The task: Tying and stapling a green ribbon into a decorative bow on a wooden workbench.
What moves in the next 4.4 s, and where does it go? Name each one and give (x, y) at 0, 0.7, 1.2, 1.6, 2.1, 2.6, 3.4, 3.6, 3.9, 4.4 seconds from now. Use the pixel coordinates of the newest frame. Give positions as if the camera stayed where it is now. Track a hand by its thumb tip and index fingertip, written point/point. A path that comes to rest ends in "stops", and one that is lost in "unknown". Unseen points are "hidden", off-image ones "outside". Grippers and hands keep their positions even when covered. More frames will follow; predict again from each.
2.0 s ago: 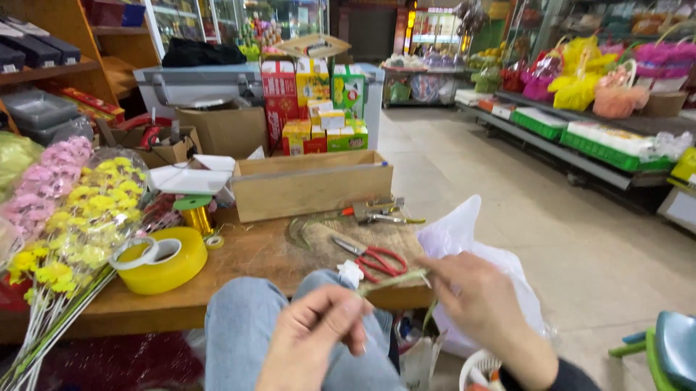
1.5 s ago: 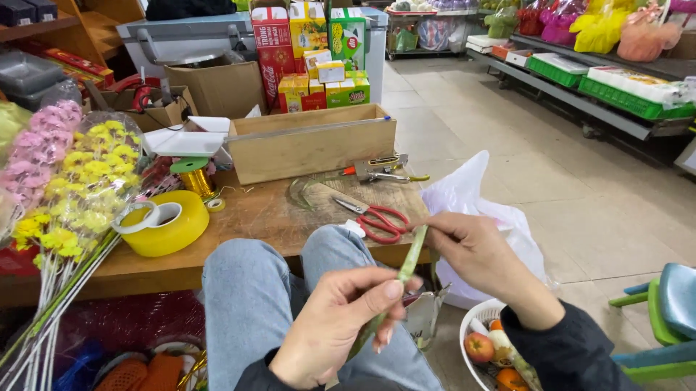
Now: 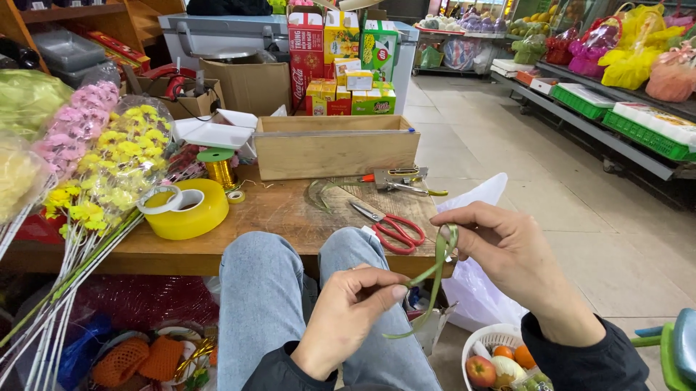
green satin ribbon: (439, 258) (418, 272) (353, 278) (367, 290) (355, 294) (341, 287) (342, 294) (342, 295) (348, 293) (415, 249)
left hand: (406, 290)/(411, 285) (411, 298)/(412, 297) (353, 288)/(354, 291) (361, 303)/(359, 304) (356, 302)/(345, 304) (342, 296)/(342, 282) (344, 304)/(344, 280) (345, 307)/(346, 280) (334, 297)/(332, 271) (318, 308)/(348, 316)
right hand: (447, 232)/(433, 224) (422, 229)/(406, 221) (364, 284)/(357, 279) (366, 295)/(371, 303) (356, 294)/(367, 307) (354, 282)/(345, 281) (346, 295)/(344, 302) (345, 295)/(342, 298) (356, 279)/(352, 284) (427, 236)/(423, 237)

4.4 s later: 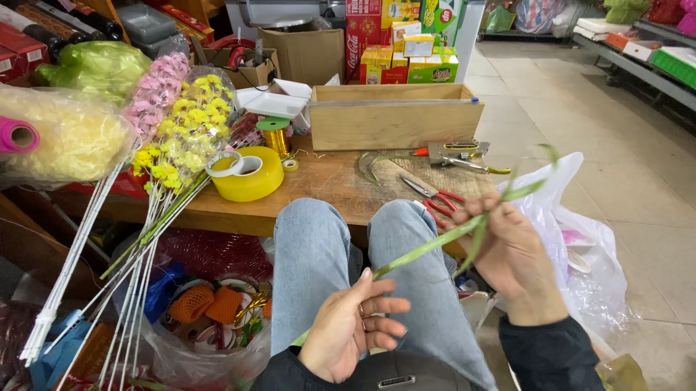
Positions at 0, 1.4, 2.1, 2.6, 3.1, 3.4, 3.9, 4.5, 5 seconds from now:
green satin ribbon: (475, 223) (426, 239) (407, 268) (395, 275) (390, 275) (388, 274) (401, 272) (493, 225) (397, 260)
left hand: (369, 273)/(397, 284) (366, 146)/(360, 149) (369, 260)/(364, 256) (379, 286)/(380, 253) (384, 288)/(384, 255) (382, 287)/(383, 253) (373, 286)/(377, 261) (384, 266)/(395, 259) (366, 289)/(371, 254)
right hand: (490, 210)/(486, 211) (419, 251)/(412, 246) (404, 266)/(399, 268) (396, 273)/(388, 272) (390, 276)/(384, 275) (389, 274)/(381, 274) (414, 264)/(404, 262) (498, 234)/(482, 232) (393, 268)/(386, 268)

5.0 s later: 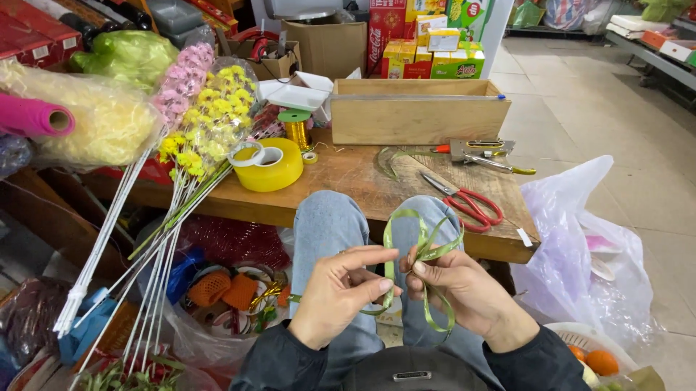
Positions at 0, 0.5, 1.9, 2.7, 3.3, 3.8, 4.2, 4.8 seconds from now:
green satin ribbon: (420, 258) (410, 263) (475, 231) (430, 262) (410, 269) (409, 270) (408, 272) (555, 204)
left hand: (388, 286)/(395, 251) (396, 289)/(400, 250) (319, 263)/(331, 255) (382, 261)/(387, 251) (394, 285)/(397, 253) (397, 287)/(399, 252) (381, 282)/(392, 259) (412, 233)/(418, 228)
right hand: (414, 266)/(407, 266) (406, 269)/(398, 272) (470, 230)/(472, 226) (423, 266)/(422, 261) (406, 274)/(402, 270) (405, 274)/(400, 263) (430, 268)/(417, 251) (570, 206)/(556, 191)

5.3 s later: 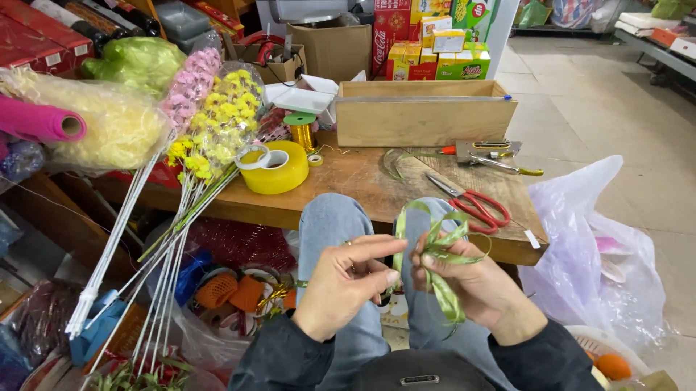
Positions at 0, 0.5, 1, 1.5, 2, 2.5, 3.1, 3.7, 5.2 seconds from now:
green satin ribbon: (430, 254) (419, 260) (418, 261) (462, 229) (499, 231) (511, 255) (434, 269) (426, 271) (452, 252)
left hand: (395, 275)/(405, 243) (402, 281)/(405, 242) (404, 277)/(408, 239) (404, 278)/(409, 267) (365, 263)/(375, 255) (404, 206)/(410, 195) (405, 278)/(409, 253) (411, 284)/(414, 254) (400, 264)/(413, 243)
right hand: (423, 259)/(417, 249) (414, 263)/(408, 257) (413, 266)/(408, 255) (456, 234)/(457, 221) (499, 228)/(505, 217) (500, 257)/(513, 237) (428, 272)/(420, 264) (418, 274)/(412, 262) (444, 259)/(437, 241)

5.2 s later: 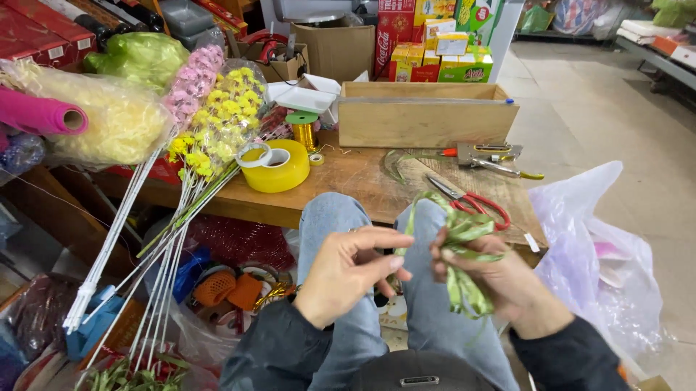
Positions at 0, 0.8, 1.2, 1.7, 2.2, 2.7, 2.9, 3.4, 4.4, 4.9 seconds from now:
green satin ribbon: (452, 252) (436, 266) (433, 267) (419, 266) (414, 272) (414, 268) (430, 259) (464, 240) (439, 265) (418, 270)
left hand: (402, 262)/(414, 242) (360, 277)/(368, 232) (348, 279)/(354, 228) (395, 296)/(396, 247) (398, 296)/(395, 244) (394, 291)/(401, 250) (384, 279)/(389, 244) (359, 275)/(371, 264) (390, 259)/(392, 241) (398, 282)/(400, 243)
right hand: (444, 258)/(438, 241) (430, 268)/(425, 259) (424, 273)/(418, 260) (412, 272)/(403, 263) (405, 278)/(400, 272) (402, 271)/(400, 253) (416, 255)/(418, 243) (455, 239)/(461, 228) (428, 261)/(428, 256) (409, 273)/(405, 264)

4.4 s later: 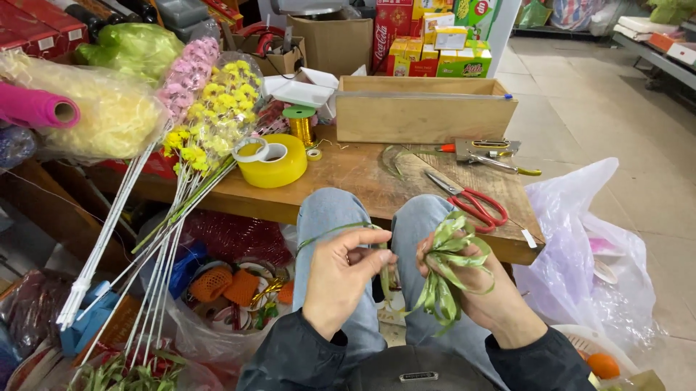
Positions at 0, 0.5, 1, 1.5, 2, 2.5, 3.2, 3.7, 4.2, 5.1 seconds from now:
green satin ribbon: (437, 261) (416, 265) (417, 262) (415, 263) (424, 252) (522, 219) (415, 254) (414, 255) (415, 256) (478, 228)
left hand: (388, 255)/(390, 237) (397, 278)/(399, 239) (401, 282)/(399, 236) (399, 284)/(396, 233) (382, 270)/(387, 243) (403, 242)/(409, 238) (383, 266)/(391, 229) (394, 277)/(397, 229) (397, 281)/(398, 231) (354, 273)/(374, 263)
right hand: (426, 257)/(427, 252) (407, 269)/(403, 260) (412, 264)/(401, 257) (410, 263)/(403, 254) (451, 262)/(435, 255) (563, 223)/(533, 206) (407, 255)/(405, 244) (410, 259)/(401, 247) (410, 259)/(401, 243) (471, 228)/(475, 217)

